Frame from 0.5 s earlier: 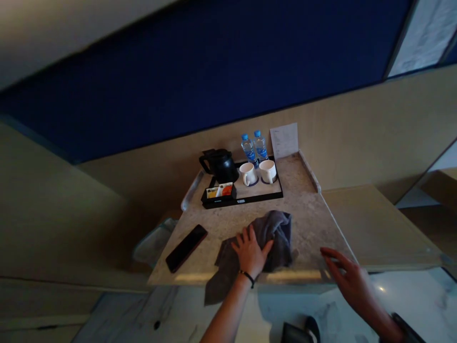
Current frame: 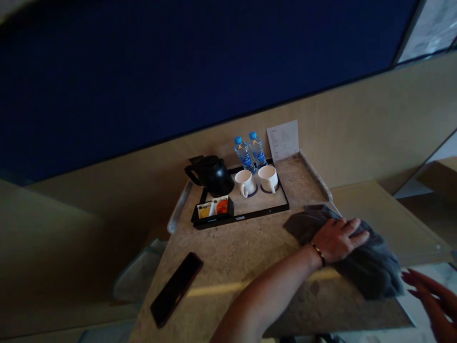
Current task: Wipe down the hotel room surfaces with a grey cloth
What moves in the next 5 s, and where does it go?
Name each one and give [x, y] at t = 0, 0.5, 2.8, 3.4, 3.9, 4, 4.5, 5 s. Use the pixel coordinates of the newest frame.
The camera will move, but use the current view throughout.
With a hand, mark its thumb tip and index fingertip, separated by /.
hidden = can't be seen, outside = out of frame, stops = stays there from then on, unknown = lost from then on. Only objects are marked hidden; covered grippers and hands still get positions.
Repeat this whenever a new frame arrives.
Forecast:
grey cloth: [350, 248] [232, 240] hidden [182, 245] [205, 303] [222, 301] [288, 273] [374, 266]
black smartphone with red case: [176, 289] [176, 289] [184, 274] [267, 306] [296, 293] [292, 283] [326, 268] outside
left hand: [354, 244]/[364, 234] [219, 229]/[227, 217] unknown

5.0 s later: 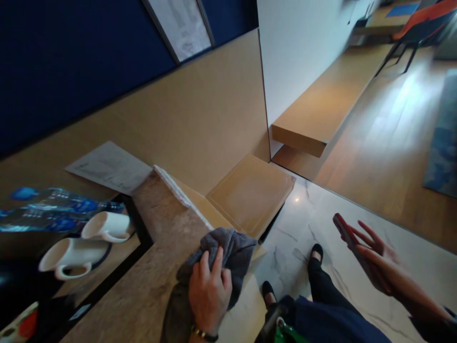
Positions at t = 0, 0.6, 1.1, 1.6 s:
grey cloth: [213, 267] [223, 245] stops
black smartphone with red case: [359, 252] [358, 185] [350, 183] [357, 186]
left hand: [218, 266]/[218, 251] [228, 238]/[217, 231] stops
right hand: [356, 241]/[356, 221] [357, 179]/[350, 168] [347, 177]/[340, 168] [352, 180]/[345, 170]

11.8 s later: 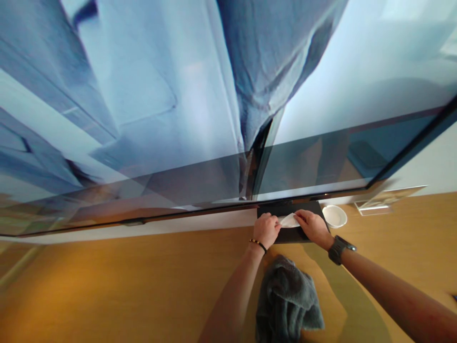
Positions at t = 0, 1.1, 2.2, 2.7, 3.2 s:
grey cloth: [287, 300] [287, 300] [255, 284] [249, 281] [351, 313]
left hand: [277, 224]/[276, 227] [272, 223]/[276, 227] [250, 277]/[256, 250] [242, 265]/[244, 245] [351, 290]/[365, 268]
right hand: [296, 217]/[294, 220] [305, 221]/[298, 214] [309, 246]/[294, 233] [321, 258]/[306, 242] outside

